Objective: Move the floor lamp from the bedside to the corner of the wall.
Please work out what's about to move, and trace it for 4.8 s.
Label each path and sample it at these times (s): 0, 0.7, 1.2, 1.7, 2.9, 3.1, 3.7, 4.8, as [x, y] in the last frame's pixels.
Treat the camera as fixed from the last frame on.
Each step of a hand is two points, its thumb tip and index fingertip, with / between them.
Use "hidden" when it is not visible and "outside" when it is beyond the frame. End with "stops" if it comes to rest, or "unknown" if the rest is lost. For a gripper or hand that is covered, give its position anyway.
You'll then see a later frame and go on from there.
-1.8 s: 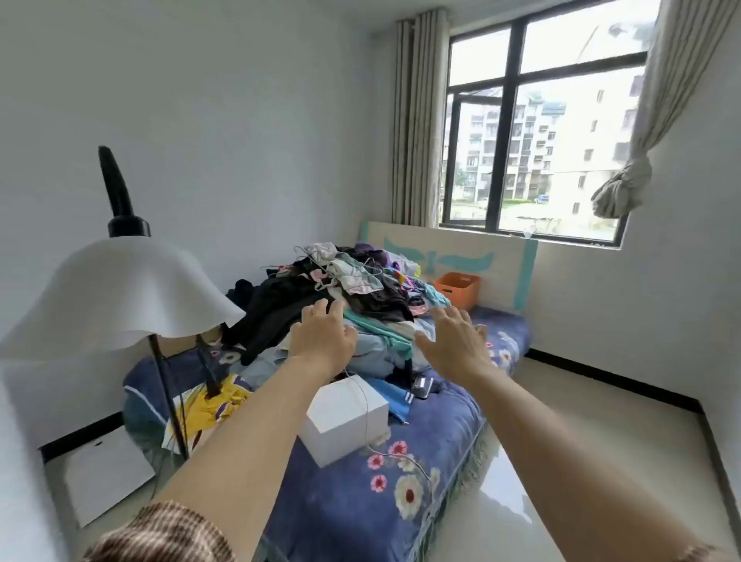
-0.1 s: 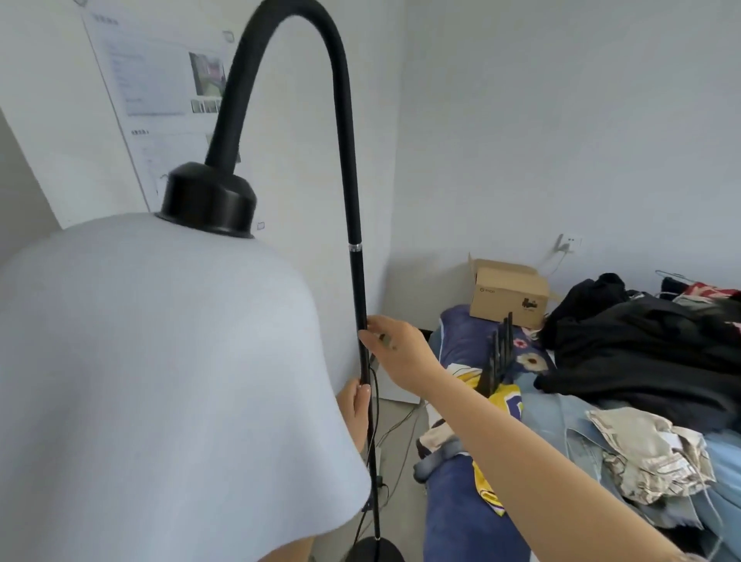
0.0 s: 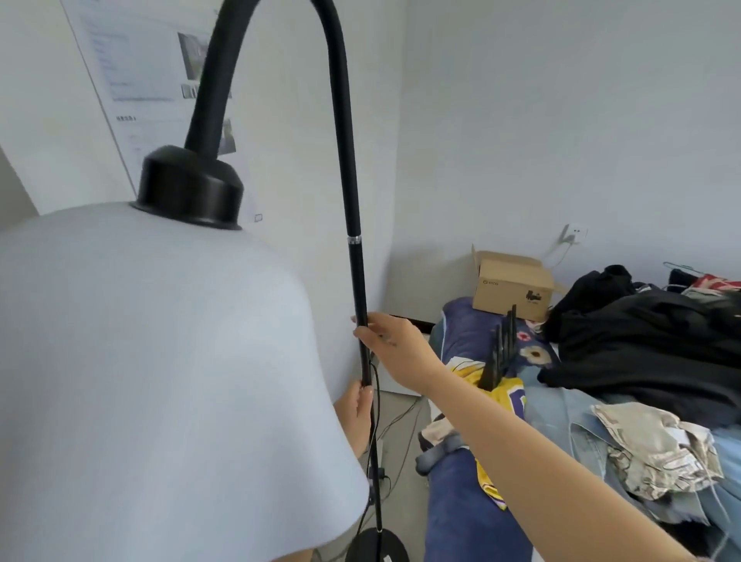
black floor lamp with white shade: [361, 311] [347, 357] outside hidden hidden hidden hidden hidden
black lamp power cord: [375, 429] [361, 530] outside outside hidden hidden hidden hidden
left hand: [368, 384]/[370, 395] [356, 423]/[368, 434] outside unknown
right hand: [358, 328]/[348, 324] [344, 349]/[337, 351] [245, 540]/[249, 523] unknown

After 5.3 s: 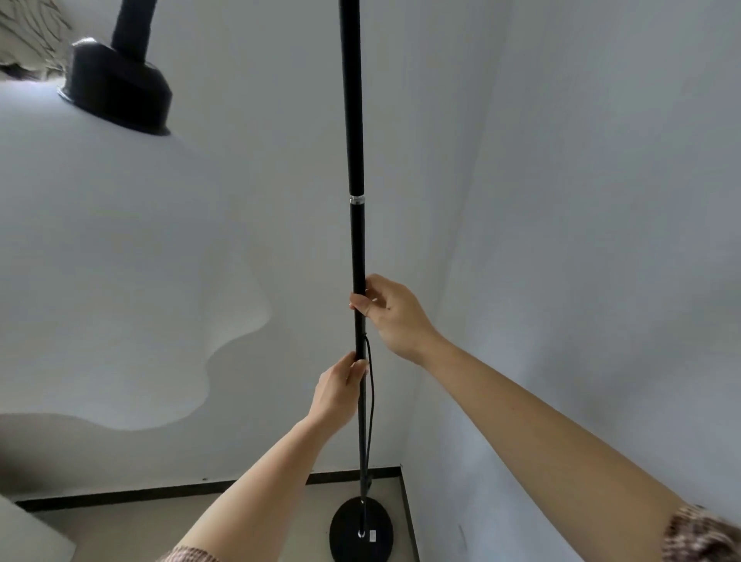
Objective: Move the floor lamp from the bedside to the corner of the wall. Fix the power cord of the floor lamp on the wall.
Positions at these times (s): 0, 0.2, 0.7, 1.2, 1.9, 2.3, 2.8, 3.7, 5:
black floor lamp with white shade: [359, 290] [370, 283] [398, 277] [406, 273] [385, 275] [376, 284] [397, 366] stops
black lamp power cord: [369, 452] [370, 420] [388, 384] [388, 374] [371, 377] [371, 385] [392, 351] [416, 404] [434, 539]
left hand: [360, 359]/[364, 373] [372, 341]/[374, 353] [391, 316]/[392, 330] [397, 309]/[400, 310] [377, 309]/[384, 306] [373, 287]/[380, 287] [359, 334]/[366, 334] [380, 375]/[391, 383] [434, 519]/[437, 527]
right hand: [353, 294]/[355, 302] [369, 274]/[368, 282] [393, 249]/[391, 258] [396, 243]/[392, 249] [374, 247]/[373, 249] [394, 313]/[386, 308] [399, 334]/[390, 342] [433, 435]/[419, 467] [441, 561]/outside

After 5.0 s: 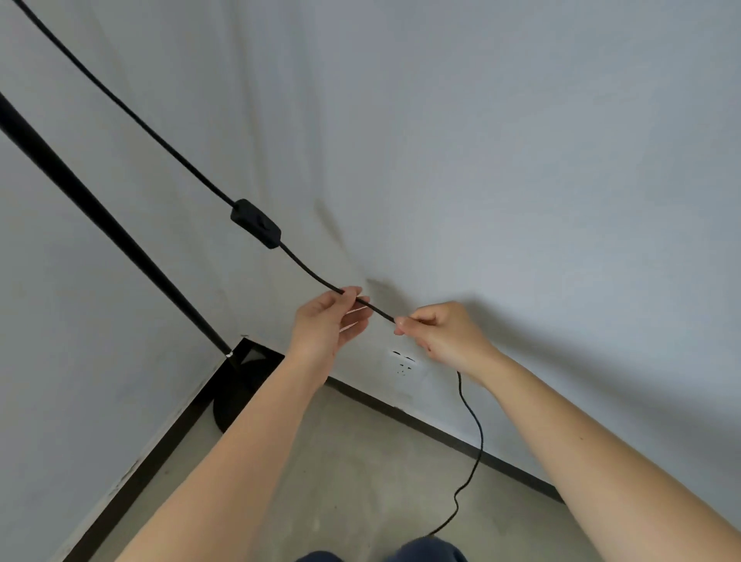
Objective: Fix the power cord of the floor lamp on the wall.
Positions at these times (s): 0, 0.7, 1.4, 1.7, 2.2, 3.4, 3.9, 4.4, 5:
black lamp power cord: [370, 307] [375, 304] [391, 294] [395, 299] [427, 317] [473, 334] stops
left hand: [352, 290]/[363, 293] [346, 286]/[348, 292] [365, 277]/[367, 285] [365, 276]/[368, 285] [362, 275]/[367, 286] [457, 324]/[461, 333] [460, 319]/[462, 328] stops
right hand: [396, 316]/[394, 334] [404, 317]/[402, 328] [420, 300]/[421, 317] [422, 318]/[431, 342] [487, 364]/[483, 381] [502, 346]/[515, 367] [507, 337]/[522, 362] [500, 340]/[510, 350] [497, 347]/[511, 371]

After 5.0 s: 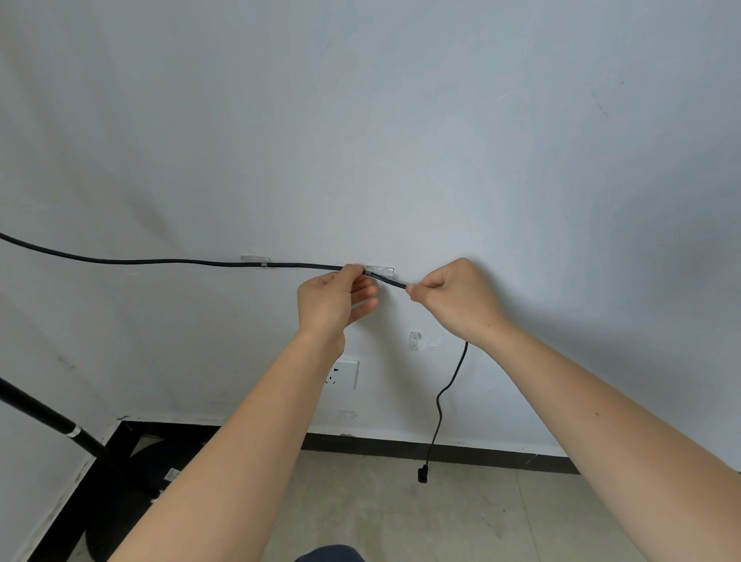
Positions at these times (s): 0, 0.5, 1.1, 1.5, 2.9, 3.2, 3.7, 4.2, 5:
black lamp power cord: [384, 278] [385, 272] [396, 276] [398, 278] [399, 283] [398, 278] [402, 270] [416, 270] [422, 330]
left hand: [362, 267]/[366, 277] [363, 268]/[367, 276] [361, 267]/[369, 275] [366, 278]/[374, 288] [416, 344]/[416, 346] [381, 370]/[385, 372] [407, 465]/[403, 481] [372, 451]/[371, 452] [340, 423]/[341, 425]
right hand: [411, 286]/[434, 308] [415, 270]/[439, 295] [447, 330]/[442, 360] [442, 367]/[430, 373] [420, 374]/[418, 385] [409, 375]/[405, 384] [405, 381]/[398, 390] [377, 430]/[389, 430] [366, 419]/[363, 419]

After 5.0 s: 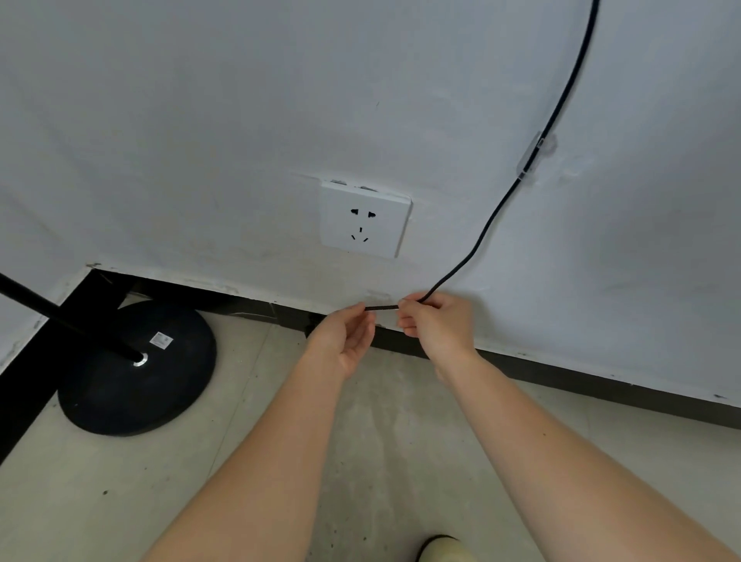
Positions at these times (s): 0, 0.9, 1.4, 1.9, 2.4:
black lamp power cord: [521, 176] [527, 188] [526, 190] stops
left hand: [367, 307]/[368, 309] [365, 302]/[356, 298] [368, 304]/[353, 304] [371, 304]/[367, 299] [363, 290]/[367, 296]
right hand: [406, 305]/[403, 303] [406, 295]/[406, 296] [408, 296]/[403, 301] [412, 299]/[408, 302] [421, 302]/[421, 309]

